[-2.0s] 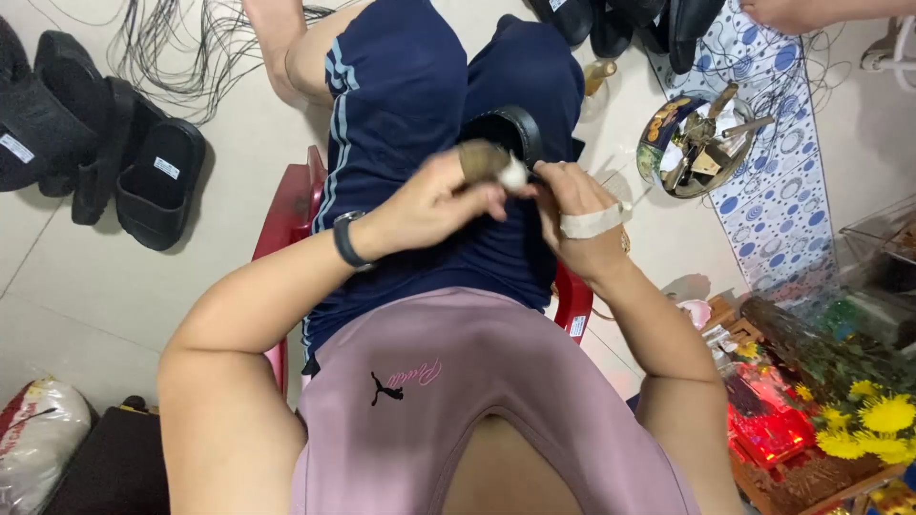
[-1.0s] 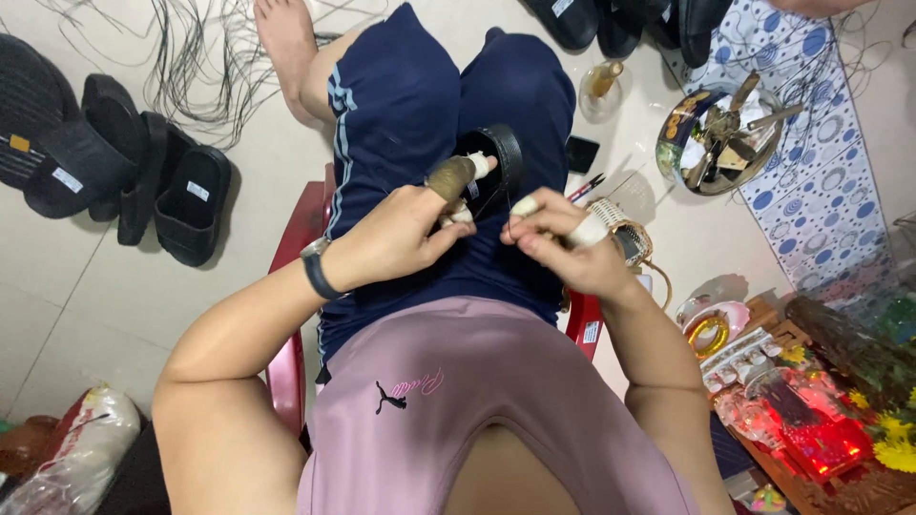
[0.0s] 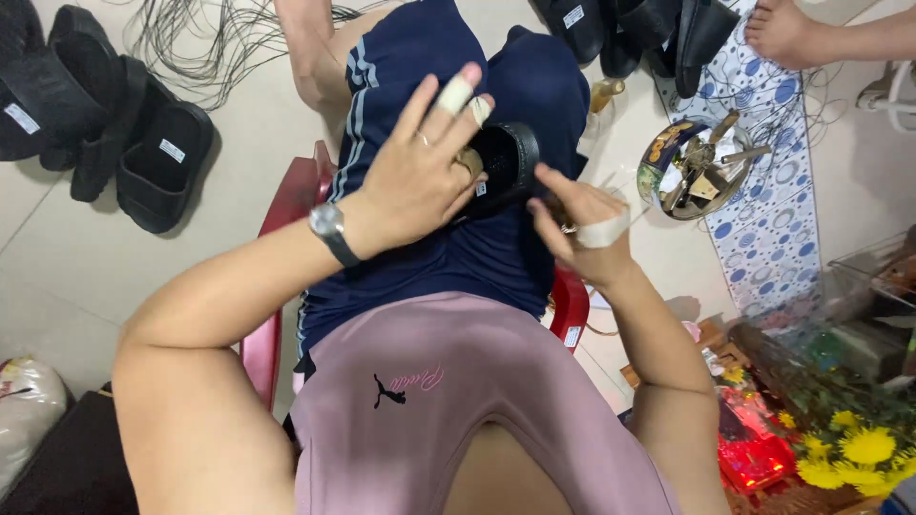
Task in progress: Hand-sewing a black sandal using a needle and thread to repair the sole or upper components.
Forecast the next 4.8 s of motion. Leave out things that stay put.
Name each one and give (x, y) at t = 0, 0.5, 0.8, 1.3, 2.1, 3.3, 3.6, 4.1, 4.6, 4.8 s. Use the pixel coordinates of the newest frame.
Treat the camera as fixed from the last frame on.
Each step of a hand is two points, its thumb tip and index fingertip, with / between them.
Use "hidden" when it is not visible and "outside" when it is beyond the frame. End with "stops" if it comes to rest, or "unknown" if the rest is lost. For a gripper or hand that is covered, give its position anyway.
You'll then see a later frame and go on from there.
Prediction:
black slide sandal: (501, 169) (501, 169) (501, 169) (516, 156) (521, 147) (500, 166) (500, 166) (500, 166) (519, 158) (520, 154)
wooden-handled sewing awl: (561, 217) (549, 201) (541, 190) (548, 182) hidden (593, 211) (542, 207) (554, 194) (550, 178) (549, 180)
black sewing thread: hidden hidden (493, 171) hidden hidden hidden hidden (506, 189) (450, 128) (433, 108)
left hand: (479, 170)/(473, 173) (508, 184)/(527, 147) (527, 224)/(519, 180) (524, 197)/(499, 159) (528, 206)/(543, 170) (463, 157)/(479, 128) (502, 138)/(507, 165) (418, 74)/(410, 57) (520, 194)/(496, 164) (525, 192)/(499, 154)
right hand: (535, 207)/(541, 168) (528, 201)/(523, 167) (562, 200)/(537, 180) (573, 195)/(547, 168) (632, 231)/(585, 175) (572, 211)/(587, 146) (551, 178)/(520, 171) (565, 202)/(553, 181) (587, 194)/(554, 167) (556, 183)/(541, 168)

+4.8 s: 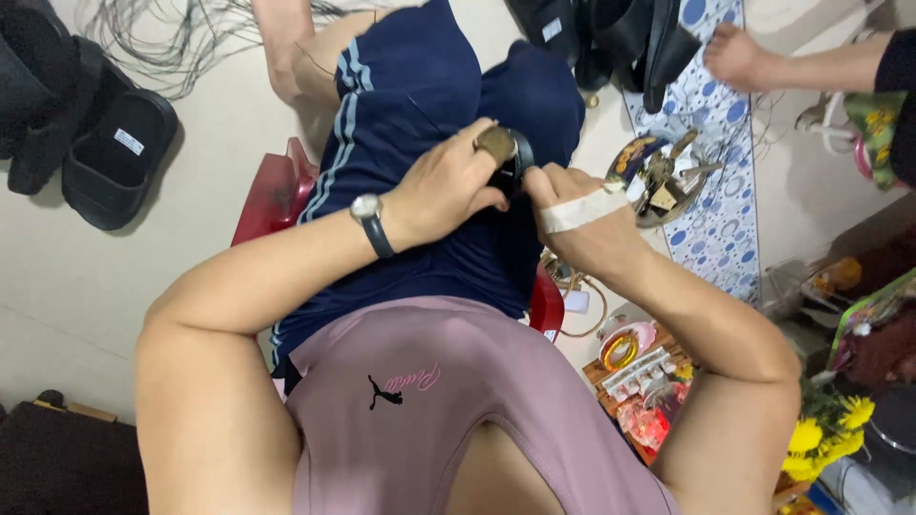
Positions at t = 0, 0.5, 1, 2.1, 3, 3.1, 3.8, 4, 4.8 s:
black slide sandal: (510, 164) (503, 171) (503, 177) (519, 174) (498, 189) (498, 189) (498, 189) (498, 189) (516, 200)
wooden-handled sewing awl: (536, 190) (533, 193) (534, 191) hidden hidden (605, 204) (581, 214) (538, 195) hidden
black sewing thread: (422, 114) (459, 140) (508, 173) hidden (563, 187) (532, 195) hidden hidden hidden
left hand: (512, 201)/(487, 163) (495, 189)/(507, 169) (451, 174)/(483, 114) (523, 207)/(515, 171) (259, 74)/(278, 28) (402, 157)/(421, 124) (515, 258)/(487, 234) unknown
right hand: (541, 193)/(527, 178) (527, 204)/(530, 182) (534, 207)/(533, 180) (614, 250)/(594, 220) (752, 199)/(735, 167) (593, 205)/(599, 162) (518, 242)/(532, 197) (555, 199)/(541, 182) (538, 206)/(535, 204)

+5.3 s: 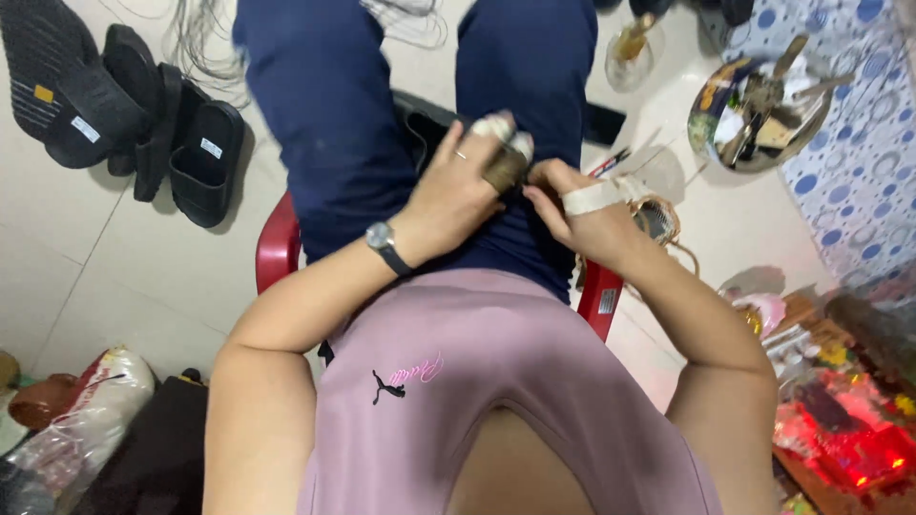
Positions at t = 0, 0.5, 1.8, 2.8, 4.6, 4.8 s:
black slide sandal: (447, 134) (469, 141) (453, 181) (470, 168) (463, 162) (463, 162)
wooden-handled sewing awl: hidden (515, 170) (498, 196) (498, 189) (544, 214) (542, 209)
left hand: (507, 189)/(521, 158) (497, 225)/(487, 208) (471, 220)/(458, 198) (467, 194)/(474, 172) (431, 197)/(416, 173) (405, 190)/(434, 217)
right hand: (525, 196)/(527, 177) (526, 182)/(517, 163) (540, 211)/(500, 189) (511, 201)/(504, 181) (513, 218)/(518, 166) (513, 178)/(473, 168)

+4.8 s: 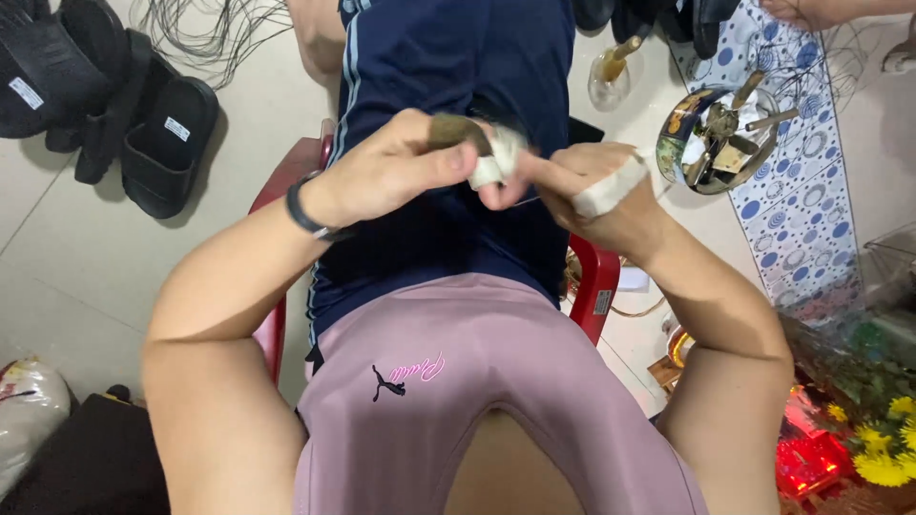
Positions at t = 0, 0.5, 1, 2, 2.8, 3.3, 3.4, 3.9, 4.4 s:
black slide sandal: (493, 148) (493, 148) (511, 145) (501, 152) (520, 151) (508, 166) (512, 165) (509, 174) (510, 173)
wooden-handled sewing awl: (573, 198) (580, 176) (535, 172) hidden hidden (528, 210) (528, 208) (573, 256) (571, 272)
black sewing thread: hidden (489, 169) (407, 129) hidden hidden hidden hidden hidden hidden
left hand: (474, 149)/(490, 186) (388, 104)/(372, 86) (515, 182)/(507, 135) (463, 141)/(469, 125) (521, 191)/(511, 132) (503, 210)/(501, 194) (508, 220)/(500, 193) (514, 209)/(500, 187) (540, 228)/(531, 202)
right hand: (545, 166)/(512, 149) (558, 180)/(546, 168) (576, 178)/(535, 158) (656, 215)/(638, 178) (555, 183)/(546, 170) (538, 220)/(537, 205) (542, 224)/(540, 207) (556, 259)/(550, 234) (543, 279)/(555, 272)

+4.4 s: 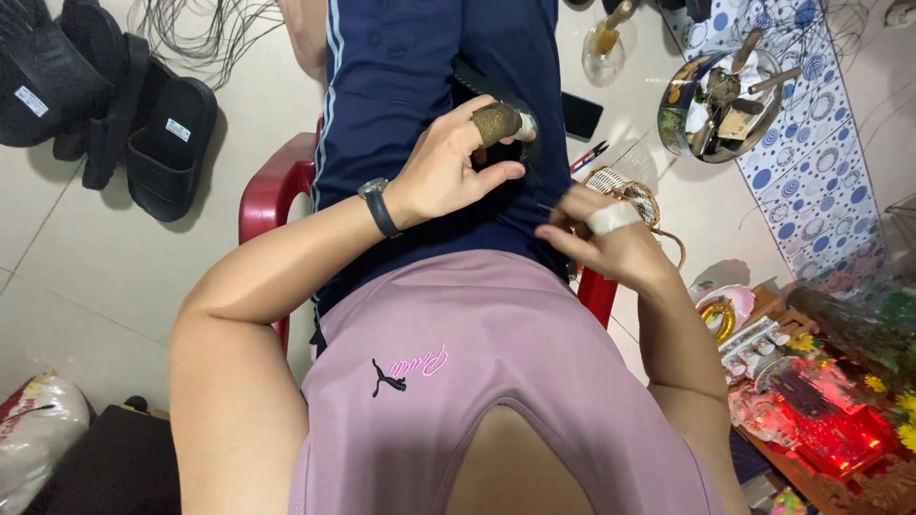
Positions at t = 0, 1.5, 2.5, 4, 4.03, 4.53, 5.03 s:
black slide sandal: (495, 112) (483, 130) (487, 122) (487, 134) (487, 134) (493, 136) (492, 140)
wooden-handled sewing awl: (570, 222) (541, 181) (522, 161) (518, 201) (519, 201) (539, 220) (561, 240)
left hand: (532, 168)/(519, 141) (464, 177)/(452, 160) (457, 159)/(464, 113) (487, 202)/(502, 186) (487, 198)/(498, 180) (512, 205)/(510, 179) (513, 213)/(505, 194)
right hand: (542, 230)/(554, 224) (524, 193)/(528, 152) (562, 177)/(526, 150) (523, 212)/(524, 193) (522, 211)/(524, 192) (610, 264)/(573, 220) (522, 253)/(531, 220)

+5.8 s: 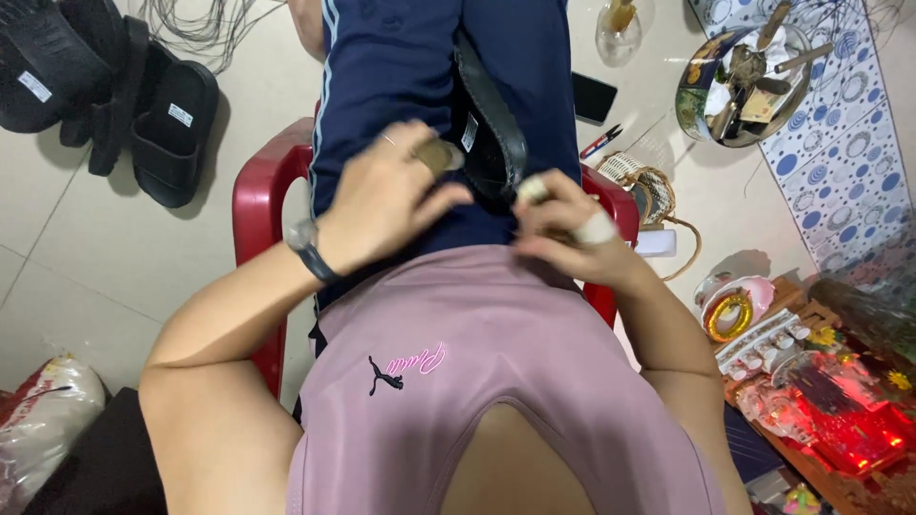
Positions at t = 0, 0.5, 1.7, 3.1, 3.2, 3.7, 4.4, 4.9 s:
black slide sandal: (488, 126) (488, 126) (491, 110) (487, 101) (486, 105) stops
wooden-handled sewing awl: (558, 229) (571, 212) (532, 176) (564, 211) (566, 213) (553, 218) (549, 211) (566, 215)
black sewing thread: hidden hidden hidden (518, 195) (513, 203) (507, 218) (511, 209) (438, 255)
left hand: (468, 198)/(452, 164) (457, 185)/(452, 136) (509, 189)/(498, 151) (502, 177)/(493, 169) (495, 187)/(490, 173) (488, 202)/(483, 149) (503, 237)/(499, 219) (488, 254)/(465, 249)
right hand: (529, 241)/(529, 231) (536, 216)/(551, 163) (568, 192)/(535, 166) (525, 218)/(522, 212) (527, 223)/(524, 222) (517, 228)/(516, 224) (520, 213)/(516, 206) (519, 226)/(542, 189)

